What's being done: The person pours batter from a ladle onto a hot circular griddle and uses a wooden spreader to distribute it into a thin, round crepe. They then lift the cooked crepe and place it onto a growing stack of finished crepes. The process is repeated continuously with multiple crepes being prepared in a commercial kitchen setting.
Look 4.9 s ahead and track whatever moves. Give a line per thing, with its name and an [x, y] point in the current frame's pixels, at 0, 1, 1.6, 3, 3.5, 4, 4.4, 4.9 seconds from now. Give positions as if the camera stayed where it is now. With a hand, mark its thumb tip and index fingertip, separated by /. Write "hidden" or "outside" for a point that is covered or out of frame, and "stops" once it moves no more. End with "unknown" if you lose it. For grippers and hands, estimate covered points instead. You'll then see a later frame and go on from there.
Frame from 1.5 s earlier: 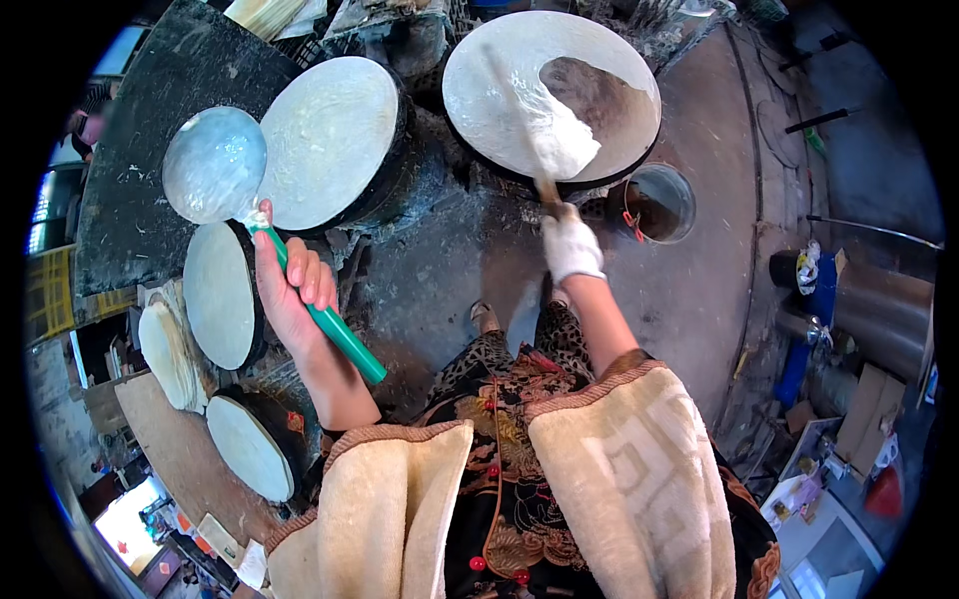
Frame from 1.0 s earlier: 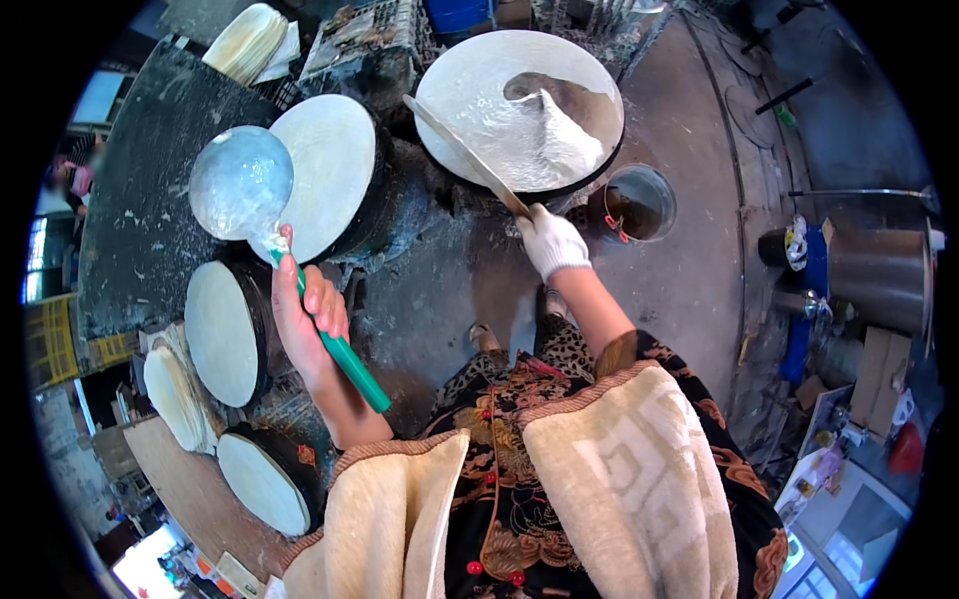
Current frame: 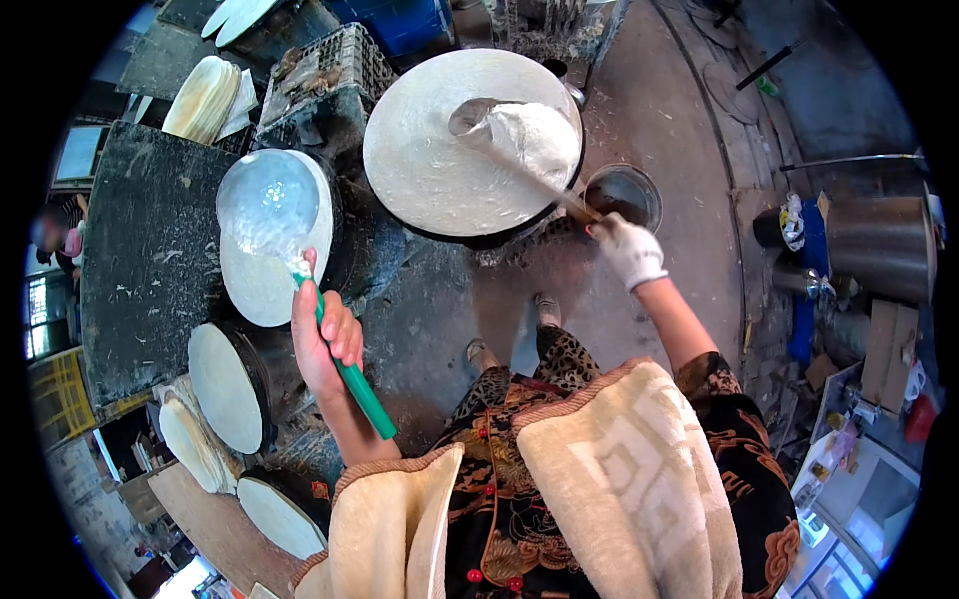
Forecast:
metal ladle with green handle: [297, 267] [392, 246] [413, 205] [395, 197] [361, 426] [417, 561] [409, 596] [364, 591]
long flat wooden spreader: [530, 178] [496, 126] [555, 115] [506, 222] [316, 369] [427, 571] outside [373, 595]
thin round cooked crepe: [280, 517] [280, 517] [280, 517] [280, 517] [280, 517] [280, 517] [280, 517] [273, 535]
left hand: [302, 287]/[310, 251] [385, 265]/[403, 247] [413, 199]/[425, 202] [397, 185]/[413, 202] [353, 416]/[371, 417] [420, 559]/[412, 550] [416, 594]/[413, 590] [368, 593]/[364, 587]
right hand: [598, 226]/[604, 220] [536, 180]/[530, 175] [572, 153]/[571, 146] [551, 245]/[546, 224] [380, 355]/[375, 347] [338, 493]/[333, 483] [307, 471]/[299, 485] [265, 512]/[259, 514]

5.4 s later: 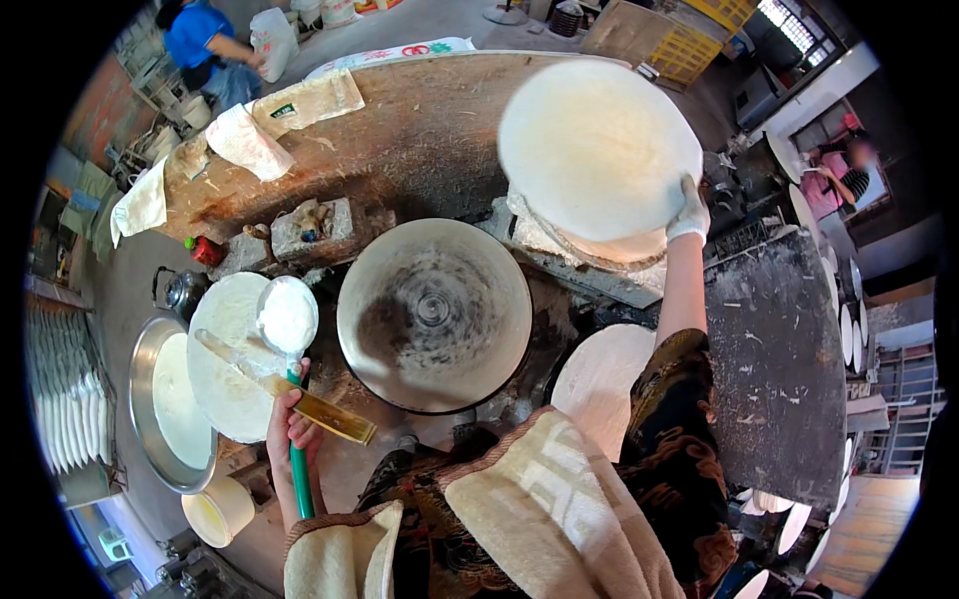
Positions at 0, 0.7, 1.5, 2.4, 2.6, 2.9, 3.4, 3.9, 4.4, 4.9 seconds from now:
metal ladle with green handle: [294, 368] [282, 382] [191, 495] [194, 468] [200, 456] [227, 420] [258, 389] [261, 400] [250, 438] [208, 445]
long flat wooden spreader: [285, 389] [284, 408] [194, 507] [195, 480] [202, 472] [226, 439] [252, 407] [253, 421] [239, 445] [205, 411]
thin round cooked crepe: [599, 150] [603, 189] [575, 209] [575, 209] [575, 209] [575, 209] hidden hidden hidden hidden
thin round cooked crepe: [240, 356] [240, 356] [240, 356] [259, 201] [405, 86] [620, 108] [617, 189] [613, 191] [595, 192] [595, 192]
left hand: [290, 389]/[303, 364] [281, 403]/[290, 381] [195, 501]/[194, 488] [198, 478]/[197, 463] [201, 468]/[202, 462] [223, 437]/[230, 415] [253, 405]/[262, 382] [256, 419]/[264, 395] [262, 441]/[264, 435] [206, 439]/[214, 442]
right hand: [683, 175]/[682, 179] [664, 239]/[668, 248] [297, 429]/[274, 403] [305, 167]/[332, 163] [526, 76]/[523, 83] [690, 171]/[678, 173] [645, 240]/[648, 241] [634, 237]/[633, 244] [329, 403]/[333, 393] [228, 419]/[233, 408]

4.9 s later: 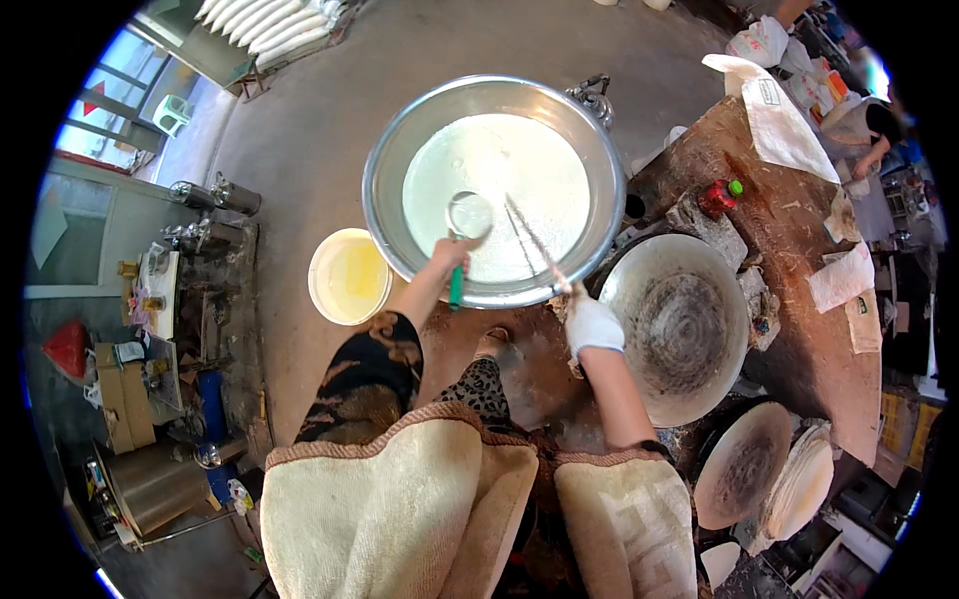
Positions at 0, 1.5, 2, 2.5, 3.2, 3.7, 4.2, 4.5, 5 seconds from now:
metal ladle with green handle: [463, 244] [504, 180] [682, 274] [694, 349] [687, 252] [647, 233] [611, 240] [581, 259] [556, 311]
long flat wooden spreader: [542, 252] [616, 289] [678, 422] [683, 395] [687, 331] [683, 345] [710, 354] [656, 303] [675, 321]
left hand: [470, 239]/[471, 250] [502, 167]/[512, 179] [675, 274]/[683, 289] [700, 351]/[693, 353] [656, 247]/[689, 244] [614, 237]/[645, 225] [577, 257]/[604, 235] [559, 282]/[574, 255] [537, 337]/[548, 309]
right hand: [569, 305]/[573, 296] [646, 371]/[636, 365] [657, 494]/[672, 484] [653, 431]/[642, 425] [654, 383]/[655, 373] [663, 395]/[656, 388] [695, 386]/[687, 379] [664, 383]/[658, 377] [705, 375]/[698, 373]

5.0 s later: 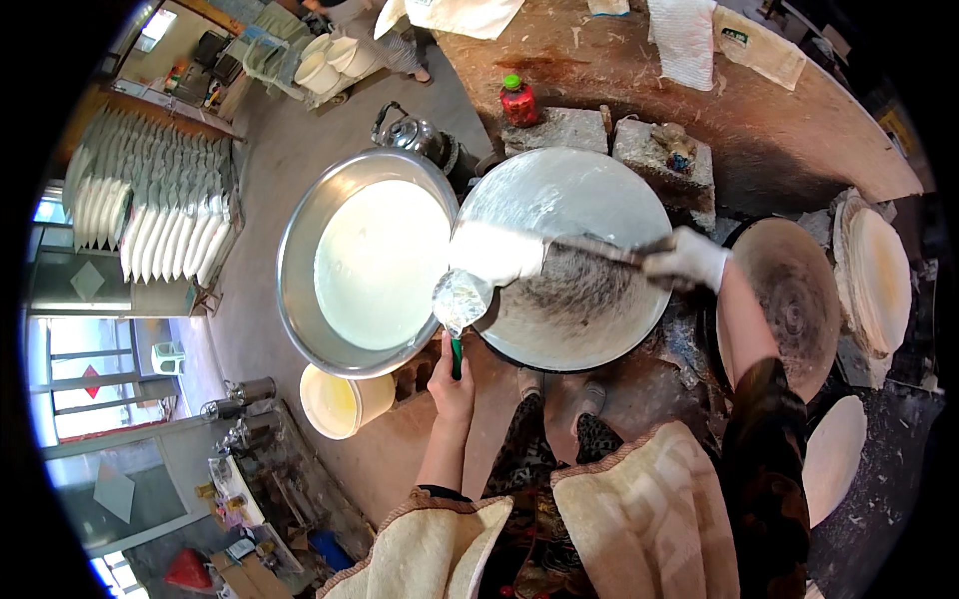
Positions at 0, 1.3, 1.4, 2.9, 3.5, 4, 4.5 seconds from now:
metal ladle with green handle: [457, 325] [376, 408] [379, 408] [358, 370] [389, 341] [403, 334] [422, 336]
long flat wooden spreader: [569, 244] [558, 249] [536, 246] [582, 287] [617, 267] [636, 280] [632, 237]
left hand: [462, 357]/[444, 330] [369, 402]/[379, 406] [369, 403]/[380, 406] [357, 374]/[367, 359] [385, 350]/[398, 333] [397, 345]/[412, 325] [418, 348]/[433, 330]
right hand: [644, 266]/[643, 268] [646, 232]/[638, 225] [634, 232]/[627, 224] [615, 374]/[628, 365] [657, 338]/[666, 332] [660, 361]/[670, 351] [638, 317]/[656, 296]

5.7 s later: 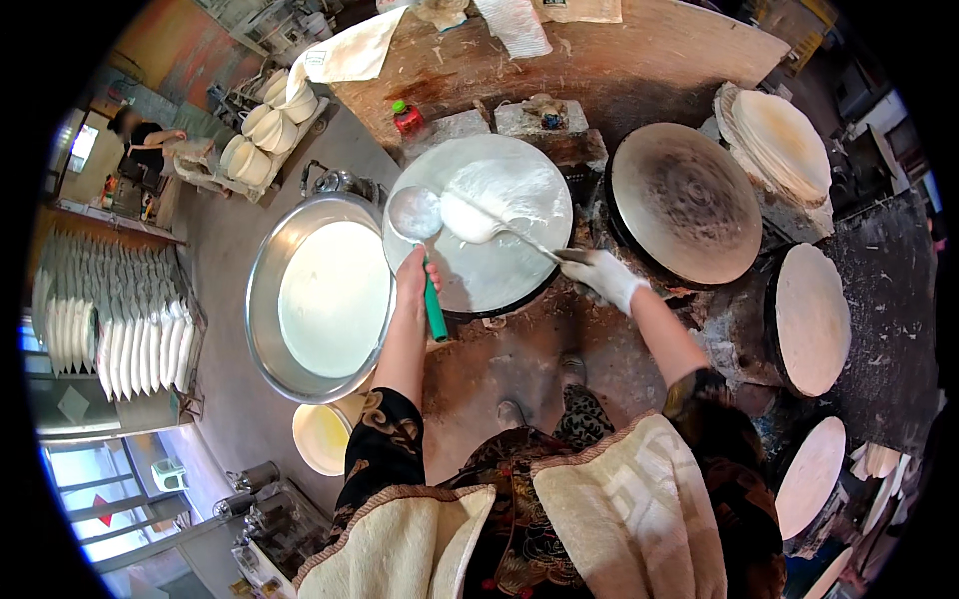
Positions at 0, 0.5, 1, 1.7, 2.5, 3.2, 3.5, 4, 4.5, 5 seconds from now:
metal ladle with green handle: [423, 249] [444, 250] [415, 261] [498, 259] [711, 193] [653, 144] [648, 151] [610, 153] [568, 192] [583, 251]
long flat wooden spreader: [509, 229] [496, 226] [473, 271] [643, 258] [731, 261] [697, 190] [689, 189] [669, 187] [654, 201] [658, 211]
left hand: [416, 245]/[423, 257] [450, 243]/[457, 250] [406, 260]/[418, 257] [491, 252]/[509, 252] [716, 201]/[711, 201] [632, 153]/[654, 136] [620, 159]/[643, 139] [587, 166]/[603, 143] [556, 217]/[560, 189] [577, 279]/[577, 247]
right hand: [561, 266]/[555, 258] [522, 292]/[520, 284] [513, 324]/[515, 301] [645, 353]/[625, 350] [728, 319]/[722, 317] [698, 253]/[695, 255] [679, 258]/[672, 263] [693, 259]/[685, 263] [713, 257]/[707, 264] [729, 242]/[721, 241]

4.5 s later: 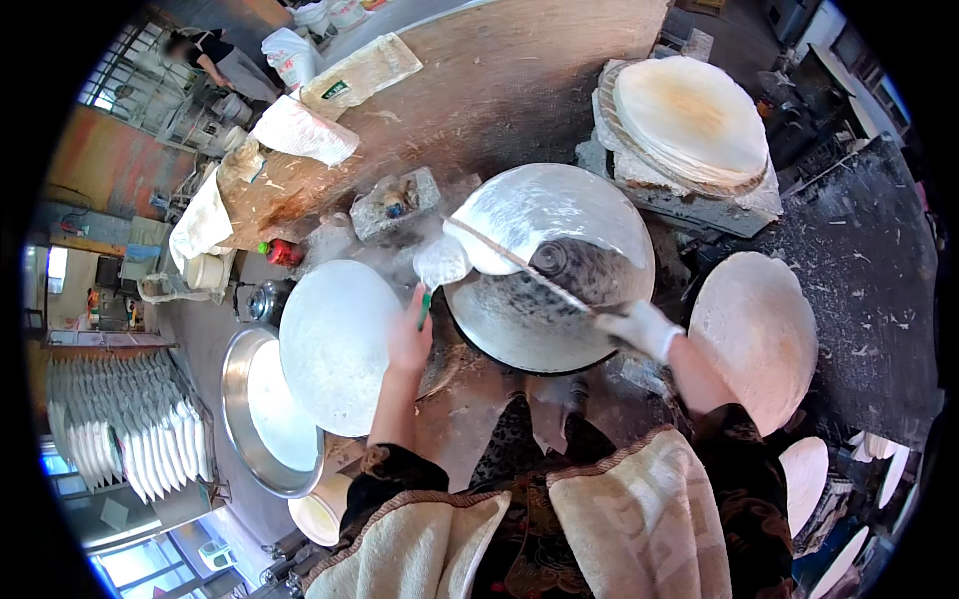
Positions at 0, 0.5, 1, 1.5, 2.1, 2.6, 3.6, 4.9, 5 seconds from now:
metal ladle with green handle: [430, 285] [452, 348] [505, 394] [321, 376] [346, 404] [315, 369] [325, 363] [401, 343] [403, 340]
long flat wooden spreader: [523, 267] [527, 279] [547, 258] [542, 244] [536, 304] [595, 333] [581, 306] [624, 301] [636, 271]
left hand: [424, 314]/[419, 287] [454, 375]/[440, 350] [492, 420]/[489, 394] [337, 380]/[339, 379] [342, 410]/[349, 390] [315, 386]/[328, 350] [318, 377]/[339, 348] [390, 363]/[416, 335] [392, 361]/[418, 333]
right hand: [602, 315]/[607, 315] [622, 291]/[617, 287] [616, 243]/[616, 245] [635, 244]/[639, 245] [630, 264]/[632, 262] [652, 411]/[651, 398] [608, 374]/[617, 366] [653, 368]/[665, 359] [659, 340]/[669, 337]

